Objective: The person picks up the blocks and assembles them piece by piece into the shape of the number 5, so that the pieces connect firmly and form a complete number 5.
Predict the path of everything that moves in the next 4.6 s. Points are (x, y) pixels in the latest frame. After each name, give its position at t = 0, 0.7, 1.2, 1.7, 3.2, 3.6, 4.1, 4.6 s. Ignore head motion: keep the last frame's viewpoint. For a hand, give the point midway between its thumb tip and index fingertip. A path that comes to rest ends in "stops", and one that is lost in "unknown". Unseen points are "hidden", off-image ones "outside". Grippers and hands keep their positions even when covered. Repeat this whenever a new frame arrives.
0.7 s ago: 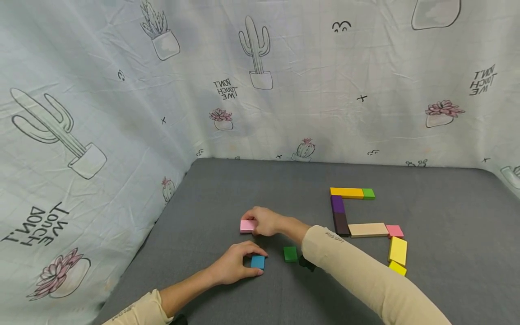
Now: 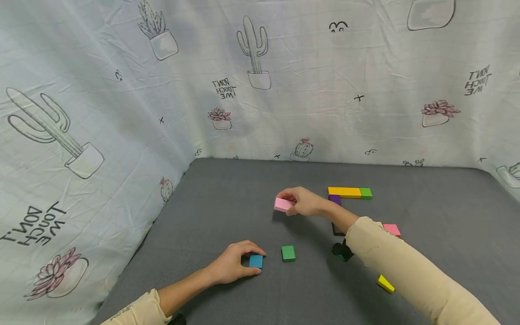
light pink rectangular block: (284, 205) (318, 218) (332, 248) (355, 277) (366, 286) (364, 290) stops
right hand: (279, 207) (314, 221) (326, 251) (347, 282) (356, 291) (339, 261) (307, 246) (280, 255)

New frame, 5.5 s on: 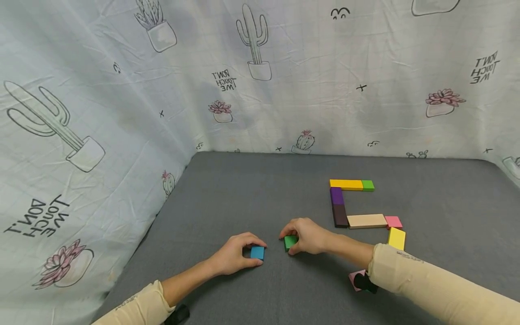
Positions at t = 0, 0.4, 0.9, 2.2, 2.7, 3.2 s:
green square block: (291, 243) (303, 239) (328, 253) (343, 276) stops
blue square block: (258, 253) (258, 253) (258, 253) (269, 255) (291, 259) hidden
left hand: (262, 257) (262, 257) (262, 257) (274, 259) (297, 265) unknown
right hand: (283, 248) (294, 245) (319, 260) (333, 283) (335, 265) unknown

